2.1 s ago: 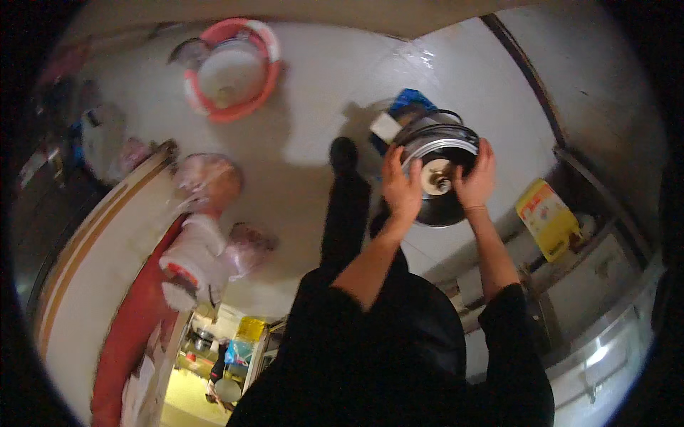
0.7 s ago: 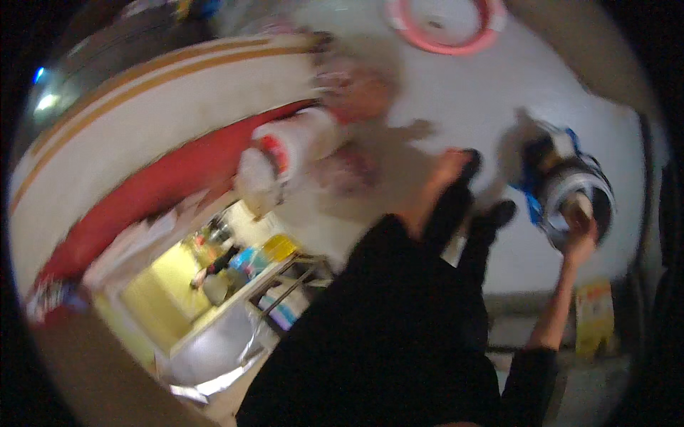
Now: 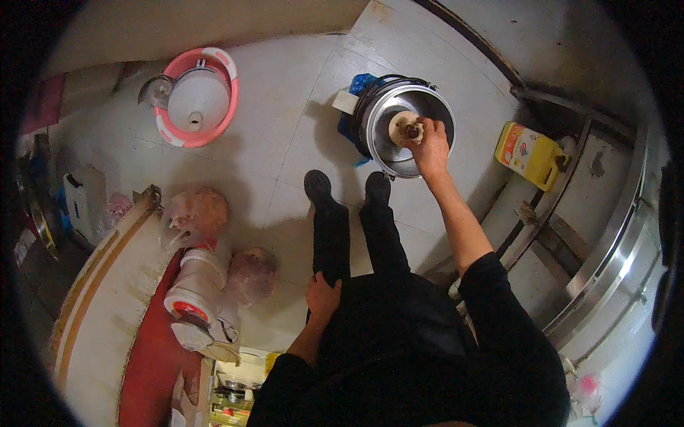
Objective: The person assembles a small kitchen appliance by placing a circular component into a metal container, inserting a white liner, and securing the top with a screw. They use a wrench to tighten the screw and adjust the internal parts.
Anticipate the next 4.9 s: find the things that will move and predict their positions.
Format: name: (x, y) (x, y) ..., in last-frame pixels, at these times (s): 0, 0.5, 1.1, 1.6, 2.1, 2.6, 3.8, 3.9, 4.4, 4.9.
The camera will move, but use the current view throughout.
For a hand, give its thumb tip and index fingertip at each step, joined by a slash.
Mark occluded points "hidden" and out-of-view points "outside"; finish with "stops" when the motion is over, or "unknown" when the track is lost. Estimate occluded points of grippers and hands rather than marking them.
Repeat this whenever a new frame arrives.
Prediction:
beige round grinding disc: (406, 129) (405, 130) (401, 129) (401, 130) (400, 130) (398, 129) (398, 129) (399, 128) (395, 130) (387, 132)
left hand: (340, 282)/(318, 274) (341, 281)/(319, 273) (341, 280)/(318, 271) (340, 278)/(318, 270) (338, 279)/(316, 271) (336, 278)/(315, 270) (334, 275)/(315, 269) (334, 275)/(314, 269) (394, 131)/(377, 117) (377, 113)/(374, 111)
right hand: (411, 132)/(420, 127) (410, 137)/(415, 129) (406, 137)/(406, 129) (403, 135)/(412, 130) (405, 139)/(402, 130) (399, 139)/(402, 131) (403, 137)/(402, 130) (407, 137)/(409, 130) (409, 153)/(419, 132) (402, 137)/(402, 128)

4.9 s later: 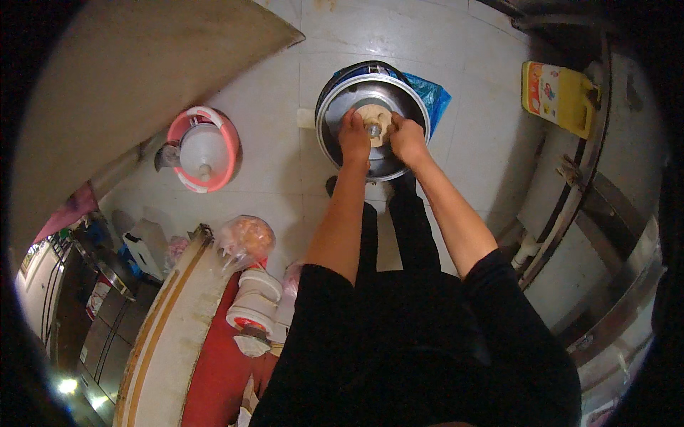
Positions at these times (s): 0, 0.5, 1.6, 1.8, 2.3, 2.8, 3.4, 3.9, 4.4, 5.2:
beige round grinding disc: (373, 126) (374, 150) (387, 297) (382, 309) (388, 301) (386, 304) (392, 301) (385, 310) (346, 322) (245, 348)
metal filter basket with white liner: (251, 344) (251, 344) (251, 344) (251, 344) (251, 344) (251, 344) (251, 344) (251, 344) (248, 346) (271, 411)
left hand: (354, 111)/(356, 107) (366, 148)/(353, 133) (389, 304)/(391, 288) (378, 309)/(379, 294) (387, 307)/(387, 293) (375, 312)/(387, 297) (391, 307)/(398, 291) (380, 318)/(386, 297) (347, 329)/(345, 313) (249, 361)/(250, 340)
right hand: (389, 126)/(389, 116) (394, 148)/(394, 131) (433, 266)/(426, 258) (411, 248)/(413, 246) (366, 128)/(389, 122) (369, 122)/(379, 119) (390, 110)/(398, 105) (389, 179)/(388, 171) (258, 329)/(261, 322) (319, 406)/(331, 401)

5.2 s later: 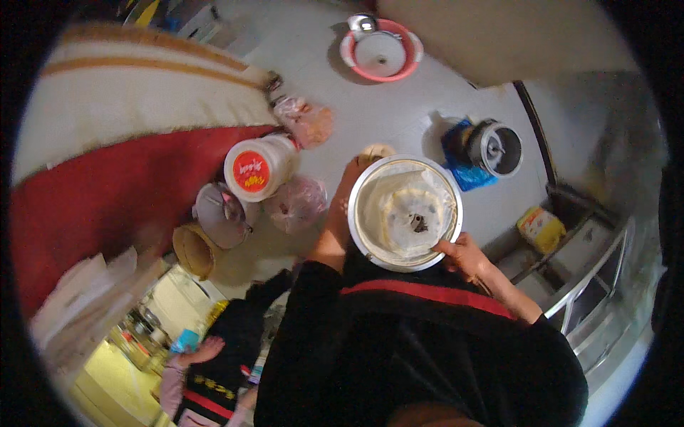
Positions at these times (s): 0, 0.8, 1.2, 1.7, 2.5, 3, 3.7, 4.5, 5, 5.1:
beige round grinding disc: (376, 154) (587, 221) (598, 234) (597, 236) (591, 233) (589, 236) (585, 237) (583, 234) (565, 207) (546, 200)
metal filter basket with white liner: (405, 213) (574, 266) (590, 278) (585, 273) (582, 270) (584, 270) (579, 266) (580, 266) (574, 252) (549, 240)
left hand: (377, 164)/(381, 155) (591, 221)/(585, 215) (600, 239)/(594, 234) (599, 242)/(595, 236) (594, 236)/(590, 232) (592, 239)/(587, 235) (589, 241)/(584, 236) (587, 237)/(581, 234) (569, 213)/(563, 206) (550, 204)/(544, 199)
right hand: (434, 244)/(432, 250) (524, 237)/(525, 229) (534, 267)/(535, 259) (535, 265)/(535, 262) (534, 251)/(541, 224) (519, 268)/(529, 236) (513, 268)/(512, 246) (511, 261)/(520, 222) (551, 246)/(546, 243) (531, 240)/(519, 237)

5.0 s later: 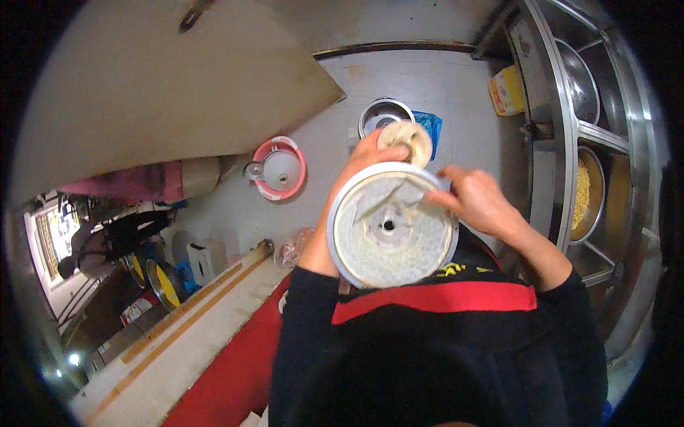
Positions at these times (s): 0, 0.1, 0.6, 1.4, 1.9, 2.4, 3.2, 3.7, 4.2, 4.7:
beige round grinding disc: (405, 146) (398, 158) (390, 203) (382, 241) (384, 245) stops
metal filter basket with white liner: (392, 225) (389, 232) (386, 188) (390, 129) stops
left hand: (406, 151)/(412, 139) (397, 163)/(404, 152) (367, 219)/(373, 217) (373, 243)/(379, 237) (374, 246)/(381, 241) (374, 244)/(380, 238) (372, 247)/(381, 243) stops
right hand: (428, 198)/(438, 188) (418, 209)/(424, 205) (416, 188)/(417, 194) (401, 149)/(403, 152) (395, 147)/(397, 152) (393, 147)/(396, 152) (397, 147)/(400, 151) (398, 147)/(402, 154) (404, 150)/(412, 162) (400, 134)/(397, 133)

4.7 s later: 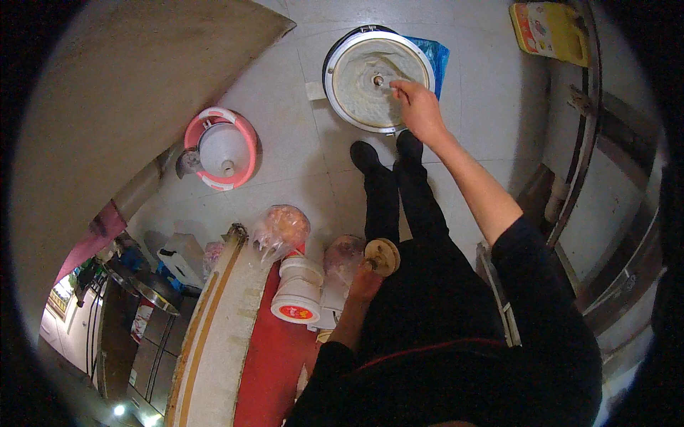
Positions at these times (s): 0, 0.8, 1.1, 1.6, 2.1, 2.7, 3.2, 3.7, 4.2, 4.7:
right hand: (400, 91)/(395, 87) (395, 83)/(381, 70) (393, 87)/(368, 71) (393, 89)/(379, 70) (390, 86)/(386, 62) (358, 102)/(372, 72) (366, 100)/(374, 70) (372, 111)/(365, 86) (396, 83)/(383, 68) (390, 90)/(386, 82)

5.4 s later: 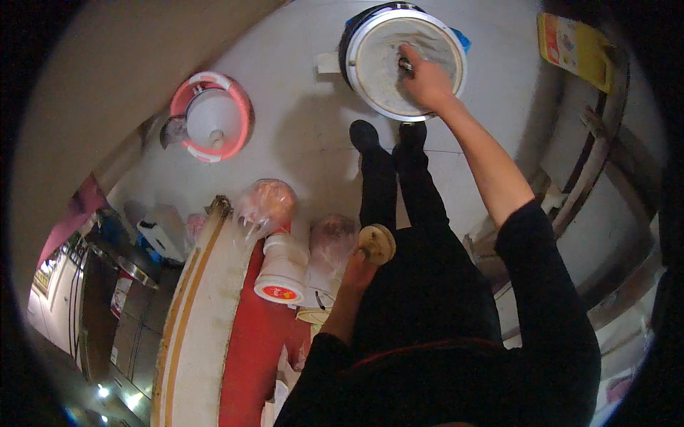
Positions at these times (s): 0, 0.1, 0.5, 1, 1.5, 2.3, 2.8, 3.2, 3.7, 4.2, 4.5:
beige round grinding disc: (376, 244) (378, 244) (378, 236) (328, 224) (360, 208) (306, 202) (280, 207) (321, 190) (380, 189) (394, 239) (410, 235)
small metal disc with center hole: (174, 129) (174, 129) (174, 129) (174, 129) (174, 129) (177, 130) (179, 130) (237, 137) (308, 142) (436, 181) (411, 196)
left hand: (364, 250)/(372, 234) (366, 250)/(376, 234) (369, 244)/(380, 226) (327, 235)/(324, 212) (355, 217)/(351, 198) (303, 215)/(312, 196) (275, 222)/(287, 201) (320, 199)/(325, 184) (379, 194)/(384, 175) (391, 245)/(398, 228) (412, 243)/(415, 226)
right hand: (411, 76)/(404, 48) (418, 79)/(415, 52) (421, 201)/(415, 192) (422, 223)/(417, 218) (425, 198)/(426, 193) (192, 120)/(190, 118) (186, 118)/(183, 118) (247, 113)/(252, 110) (332, 119)/(336, 113) (449, 169)/(446, 168) (430, 183)/(430, 181)

